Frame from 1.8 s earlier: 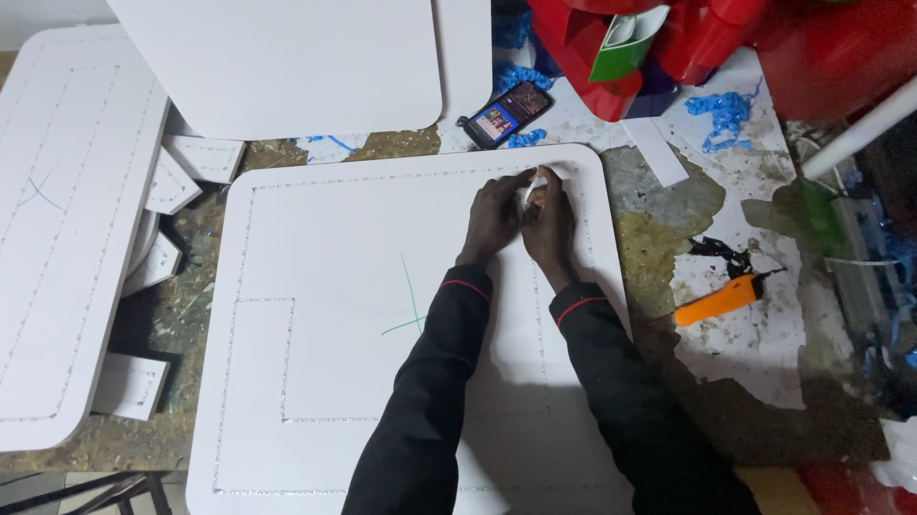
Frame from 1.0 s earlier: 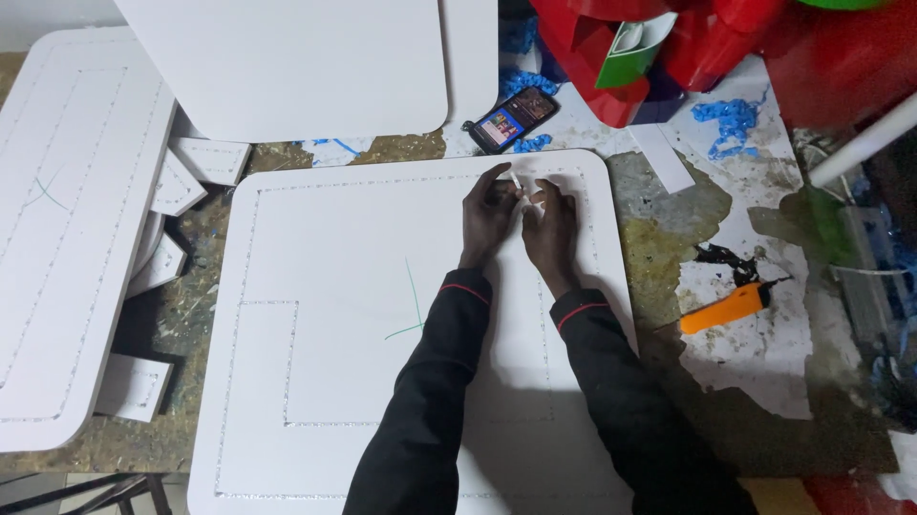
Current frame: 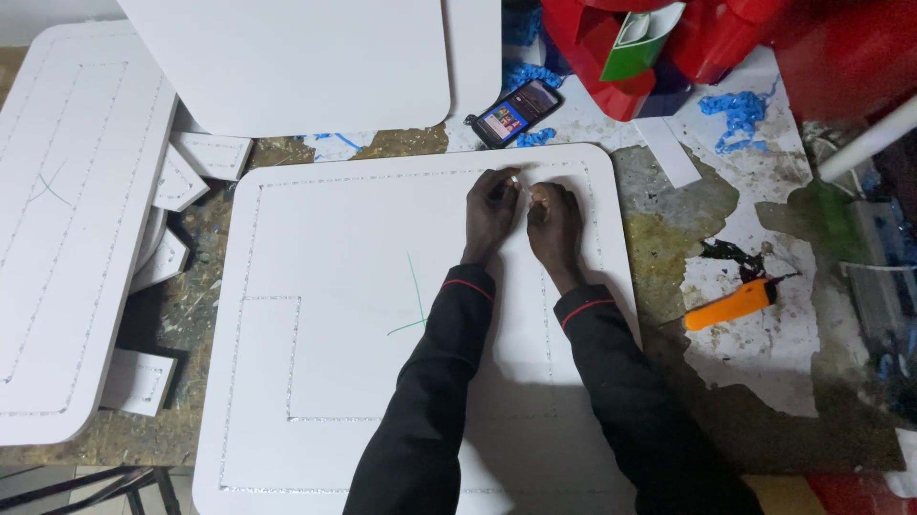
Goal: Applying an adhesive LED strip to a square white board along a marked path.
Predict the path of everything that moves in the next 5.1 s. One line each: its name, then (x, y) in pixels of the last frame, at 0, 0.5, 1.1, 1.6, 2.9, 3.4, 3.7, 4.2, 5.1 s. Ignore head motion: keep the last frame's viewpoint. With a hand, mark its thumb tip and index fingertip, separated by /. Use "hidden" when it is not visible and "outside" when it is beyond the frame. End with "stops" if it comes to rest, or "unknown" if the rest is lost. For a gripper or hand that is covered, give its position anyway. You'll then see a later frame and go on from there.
left hand: (519, 183)/(519, 170) (523, 185)/(519, 173) (521, 185)/(515, 169) (506, 185)/(508, 158) (502, 210)/(510, 196) (494, 198)/(504, 186) (486, 196)/(498, 183) (486, 192)/(496, 184) (489, 205)/(499, 200)
right hand: (538, 201)/(530, 189) (566, 207)/(565, 189) (539, 204)/(538, 197) (544, 204)/(538, 206) (541, 207)/(540, 202) (542, 210)/(539, 201) (532, 215)/(537, 199) (540, 212)/(537, 204) (545, 219)/(541, 205)

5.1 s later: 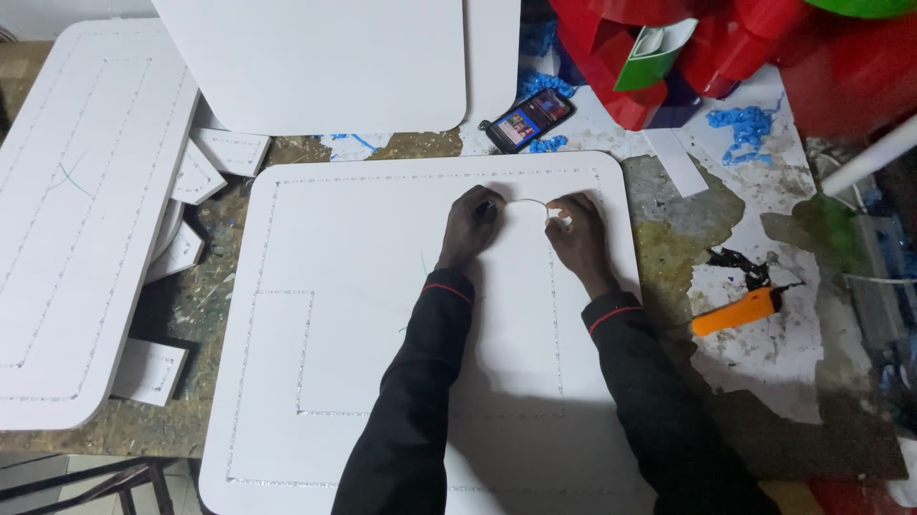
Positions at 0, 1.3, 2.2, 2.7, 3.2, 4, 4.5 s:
left hand: (496, 206)/(506, 201) (496, 210)/(500, 209) (491, 205)/(498, 200) (491, 206)/(498, 203) (491, 207)/(496, 204) (494, 218)/(495, 217) (494, 224)/(494, 219)

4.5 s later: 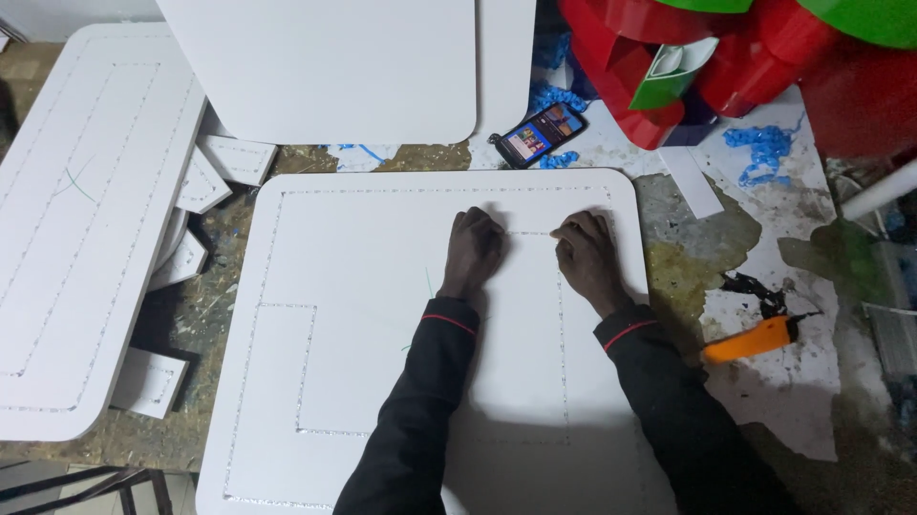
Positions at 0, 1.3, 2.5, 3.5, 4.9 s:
left hand: (501, 240)/(500, 235) (553, 261)/(533, 230) (545, 260)/(537, 236) (484, 254)/(470, 224) (488, 244)/(483, 237)

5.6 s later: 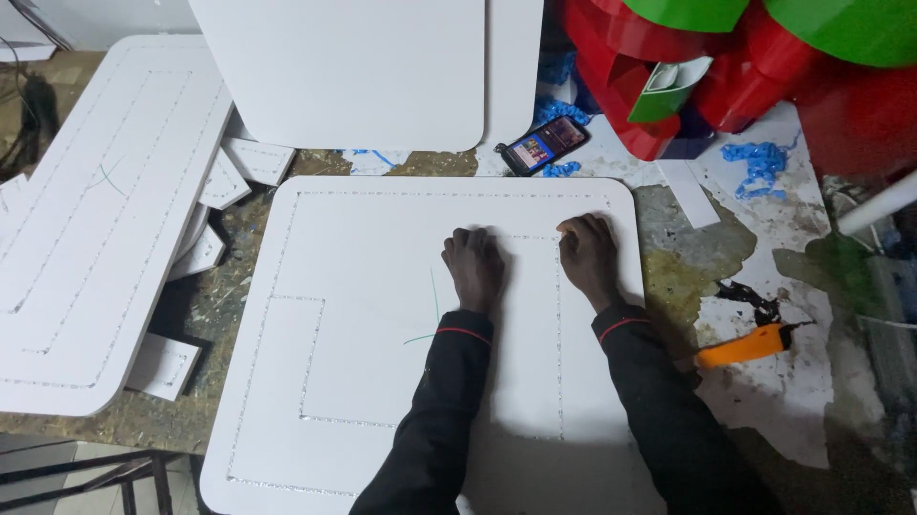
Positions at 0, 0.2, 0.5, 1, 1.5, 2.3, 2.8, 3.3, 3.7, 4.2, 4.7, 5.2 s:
left hand: (490, 244)/(488, 241) (489, 244)/(489, 245) (488, 240)/(487, 238) (487, 244)/(482, 234) (489, 243)/(487, 229) (487, 248)/(489, 245) (495, 237)/(494, 228) (491, 240)/(495, 220) (485, 234)/(492, 221) (482, 244)/(491, 237) (487, 246)/(490, 242) (523, 266)/(507, 235)

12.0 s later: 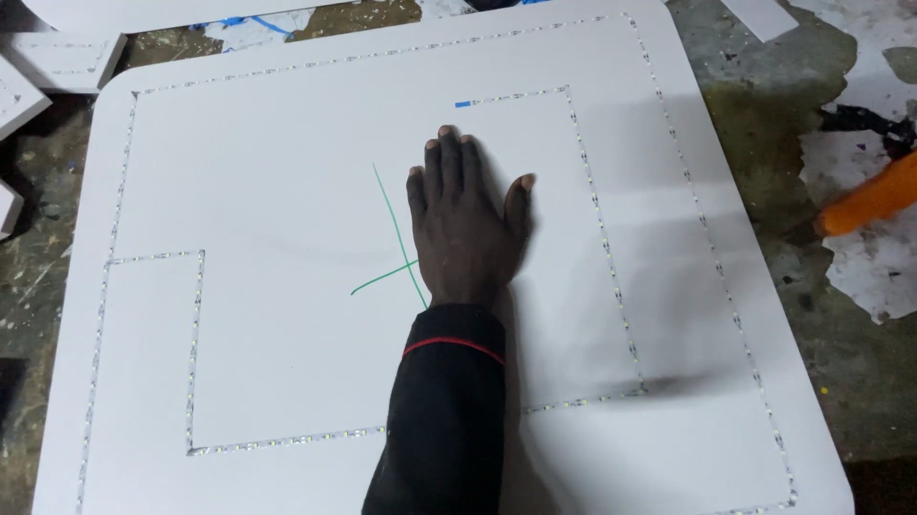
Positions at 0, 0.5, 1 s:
left hand: (531, 174)/(466, 143) (524, 188)/(478, 155) (515, 191)/(480, 155)

